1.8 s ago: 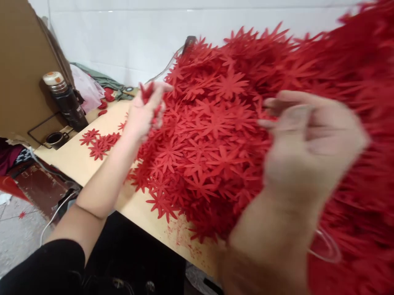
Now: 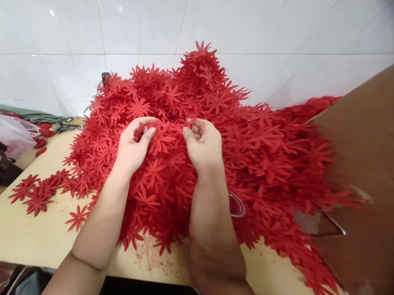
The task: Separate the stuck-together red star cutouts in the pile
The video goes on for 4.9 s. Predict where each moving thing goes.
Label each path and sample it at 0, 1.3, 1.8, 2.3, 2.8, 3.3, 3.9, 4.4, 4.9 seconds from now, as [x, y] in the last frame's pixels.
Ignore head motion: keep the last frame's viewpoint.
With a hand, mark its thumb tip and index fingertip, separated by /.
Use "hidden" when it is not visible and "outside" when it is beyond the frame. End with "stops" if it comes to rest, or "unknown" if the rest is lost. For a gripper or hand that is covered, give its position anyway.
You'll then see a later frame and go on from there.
stack of red star cutouts: [154, 131] [125, 113] [146, 128] [163, 133] [160, 128] [150, 126] [126, 124] [137, 123] [144, 119]
left hand: [154, 130]/[156, 125] [131, 115]/[124, 110] [150, 131]/[145, 120] [162, 138]/[161, 128] [160, 132]/[157, 122] [151, 121]/[144, 127] [136, 123]/[130, 122] [142, 124]/[137, 122] [151, 124]/[147, 123]
right hand: [183, 127]/[185, 121] [218, 197]/[223, 205] [232, 199]/[236, 210] [168, 140]/[168, 136] [162, 129]/[166, 141] [149, 139]/[153, 139] [158, 118]/[172, 137] [146, 120]/[149, 123] [147, 113]/[164, 135]

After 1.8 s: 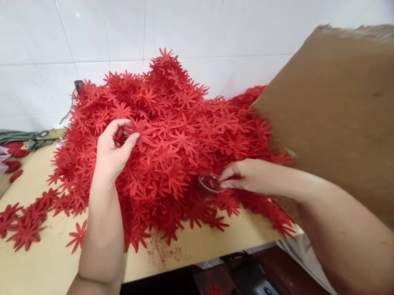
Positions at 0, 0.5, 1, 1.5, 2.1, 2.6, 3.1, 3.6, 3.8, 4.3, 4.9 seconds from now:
stack of red star cutouts: [137, 133] [152, 135] [149, 130] [140, 130] [116, 132] [128, 129] [134, 125] [122, 130] [132, 126] [127, 129] [84, 134]
left hand: [141, 135]/[134, 126] [153, 139]/[150, 130] [149, 134]/[145, 126] [141, 125]/[134, 131] [127, 129]/[120, 129] [132, 129]/[126, 128] [143, 128]/[137, 128] [128, 126]/[125, 128] [130, 124]/[129, 124] [132, 129]/[126, 131] [93, 125]/[88, 130]
right hand: [217, 181]/[222, 189] [159, 140]/[157, 137] [151, 131]/[156, 141] [142, 142]/[144, 141] [149, 122]/[161, 137] [137, 125]/[139, 128] [136, 118]/[154, 137] [133, 130]/[135, 133] [132, 121]/[144, 136] [121, 131]/[136, 136] [132, 136]/[139, 134]

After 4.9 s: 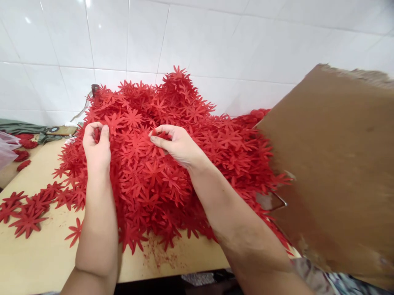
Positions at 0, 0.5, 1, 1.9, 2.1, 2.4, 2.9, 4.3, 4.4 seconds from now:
stack of red star cutouts: [100, 132] [129, 128] [107, 132] [121, 132] [122, 133] [119, 132] [125, 134] [117, 134] [118, 134]
clump of red star cutouts: hidden hidden hidden [155, 117] [154, 113] [150, 117] [137, 117] [139, 120] [139, 120]
left hand: [109, 125]/[104, 129] [134, 132]/[128, 120] [113, 132]/[109, 119] [133, 128]/[129, 122] [134, 128]/[130, 123] [131, 127]/[128, 122] [140, 130]/[134, 126] [130, 133]/[127, 126] [128, 132]/[125, 124]
right hand: [145, 138]/[151, 138] [143, 126]/[147, 131] [150, 131]/[151, 118] [141, 118]/[148, 123] [142, 113]/[146, 123] [141, 132]/[142, 124] [135, 127]/[138, 129] [135, 129]/[143, 134] [138, 129]/[144, 134]

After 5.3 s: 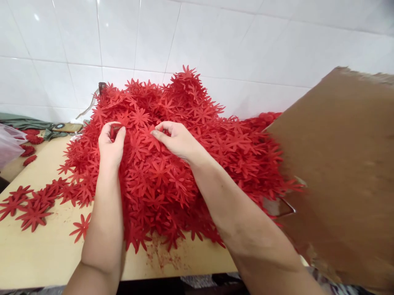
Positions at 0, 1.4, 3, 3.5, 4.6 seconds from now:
stack of red star cutouts: [116, 131] [145, 130] [148, 130] [160, 129] [153, 129]
left hand: [129, 128]/[122, 126] [145, 137]/[143, 128] [144, 121]/[151, 116] [165, 132]/[160, 122] [153, 124]/[157, 118]
right hand: [151, 131]/[155, 137] [154, 127]/[150, 122] [150, 135]/[150, 135] [159, 130]/[163, 131] [221, 196]/[219, 195]

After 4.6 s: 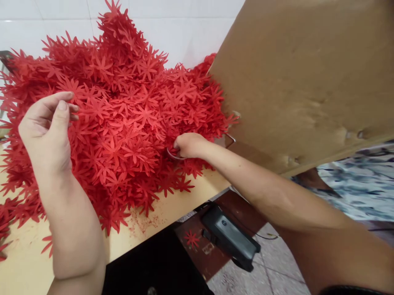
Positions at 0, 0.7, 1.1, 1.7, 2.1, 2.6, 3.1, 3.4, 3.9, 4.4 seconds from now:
stack of red star cutouts: [73, 111] [69, 114] [66, 115] [78, 117] [110, 113] [105, 121] [99, 115] [105, 116] [103, 110] [110, 108]
left hand: [69, 105]/[70, 94] [70, 106]/[72, 99] [65, 106]/[70, 100] [82, 107]/[86, 102] [115, 121]/[108, 102] [103, 120]/[100, 107] [98, 115]/[96, 123] [102, 116]/[99, 121] [101, 113]/[102, 111] [107, 112]/[109, 105]
right hand: [179, 154]/[178, 154] [174, 157]/[174, 161] [176, 154]/[173, 153] [169, 115]/[170, 116] [118, 106]/[126, 112] [101, 112]/[104, 124] [95, 115]/[106, 112] [102, 109]/[113, 119] [102, 108]/[112, 107] [111, 104]/[122, 101]

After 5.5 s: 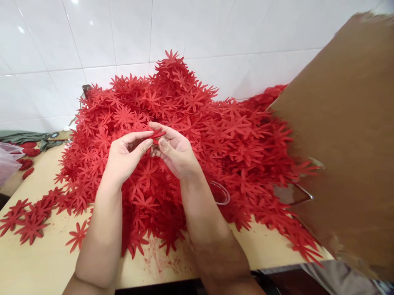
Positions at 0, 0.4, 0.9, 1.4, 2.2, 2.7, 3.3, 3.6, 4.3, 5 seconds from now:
stack of red star cutouts: [156, 136] [154, 135] [154, 136] [157, 137] [150, 136] [130, 142] [144, 136] [150, 136] [157, 135] [160, 136]
left hand: [157, 141]/[154, 134] [153, 139]/[152, 133] [151, 139]/[151, 131] [154, 141]/[154, 132] [151, 135]/[155, 136] [116, 130]/[119, 133] [153, 140]/[144, 128] [148, 137]/[145, 140] [156, 137]/[150, 146] [158, 143]/[152, 135]
right hand: [158, 140]/[151, 126] [152, 139]/[151, 127] [164, 137]/[155, 126] [164, 143]/[156, 129] [150, 143]/[154, 130] [137, 151]/[141, 132] [159, 129]/[159, 140] [156, 136]/[157, 138] [156, 134]/[155, 139] [159, 132]/[158, 138]

